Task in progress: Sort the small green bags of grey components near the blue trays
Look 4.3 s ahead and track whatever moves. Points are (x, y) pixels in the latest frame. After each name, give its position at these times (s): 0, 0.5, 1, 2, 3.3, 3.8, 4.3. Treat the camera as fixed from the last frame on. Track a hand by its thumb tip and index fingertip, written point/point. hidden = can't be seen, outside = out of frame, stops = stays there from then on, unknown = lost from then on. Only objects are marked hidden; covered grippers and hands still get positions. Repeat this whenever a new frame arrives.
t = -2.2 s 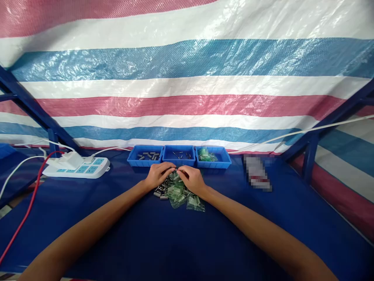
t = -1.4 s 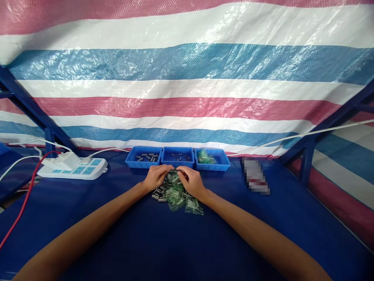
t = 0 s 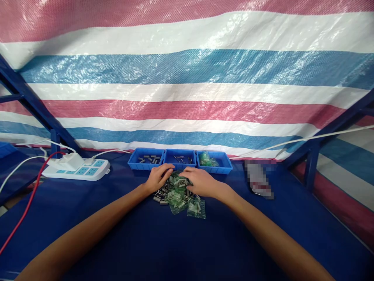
small green plastic bag: (183, 182) (180, 179) (180, 173) stops
left hand: (171, 171)/(174, 168) (171, 170)/(174, 169) (174, 174)/(173, 173) (175, 177)/(169, 178) (174, 175)/(171, 178) stops
right hand: (187, 185)/(179, 178) (184, 180)/(184, 184) (184, 172)/(182, 171) (182, 174)/(186, 180) (182, 174)/(186, 180) (182, 175)/(181, 176) (182, 175)/(183, 179)

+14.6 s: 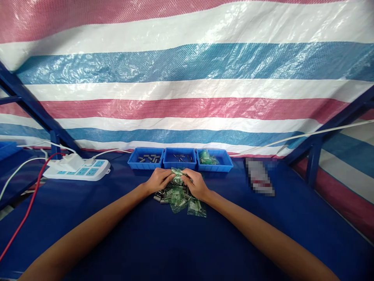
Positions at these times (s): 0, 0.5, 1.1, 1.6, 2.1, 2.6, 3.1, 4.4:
left hand: (175, 175)/(170, 180) (174, 176)/(169, 181) (175, 177)/(169, 181) (176, 177)/(170, 181) (176, 177)/(177, 174) (176, 179)/(175, 176) (176, 177)/(176, 173) (176, 176)/(177, 171)

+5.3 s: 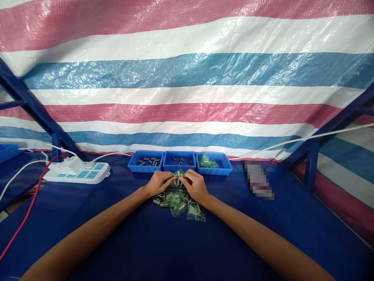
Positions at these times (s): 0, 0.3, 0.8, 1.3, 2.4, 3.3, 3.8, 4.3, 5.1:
small green plastic bag: (179, 176) (179, 175) (179, 176) (179, 176) (204, 154) (204, 159) stops
small green plastic bag: hidden hidden hidden hidden (198, 183) (196, 182) (192, 177) (180, 175) (179, 175)
left hand: (175, 178)/(172, 182) (175, 179)/(173, 181) (176, 180)/(176, 178) (174, 177)/(174, 179) (172, 175)/(174, 167) (173, 175)/(175, 171) (173, 175)/(175, 169) (173, 175)/(174, 175) (175, 177)/(176, 173)
right hand: (181, 178)/(184, 183) (181, 178)/(184, 183) (181, 178)/(185, 183) (181, 178)/(180, 179) (207, 150)/(207, 156) (198, 186)/(198, 181) (195, 176)/(194, 176) (186, 171)/(183, 168) (183, 176)/(181, 174)

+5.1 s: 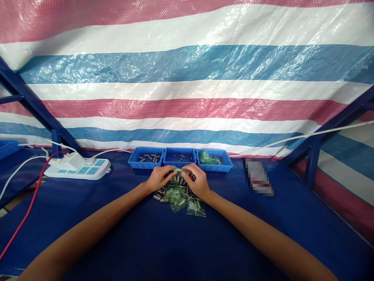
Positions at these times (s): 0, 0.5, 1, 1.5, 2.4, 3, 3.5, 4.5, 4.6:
left hand: (175, 174)/(176, 169) (174, 173)/(176, 167) (175, 174)/(178, 172) (174, 174)/(179, 172) (173, 173)/(176, 172) (174, 173)/(175, 173) (175, 175)/(171, 177) (175, 174)/(174, 174) (175, 174)/(175, 174)
right hand: (184, 173)/(182, 171) (183, 174)/(181, 173) (183, 173)/(180, 171) (183, 173)/(180, 171) (182, 174)/(180, 173) (183, 173)/(183, 176) (182, 174)/(182, 175) (183, 173)/(185, 178) (183, 173)/(185, 178)

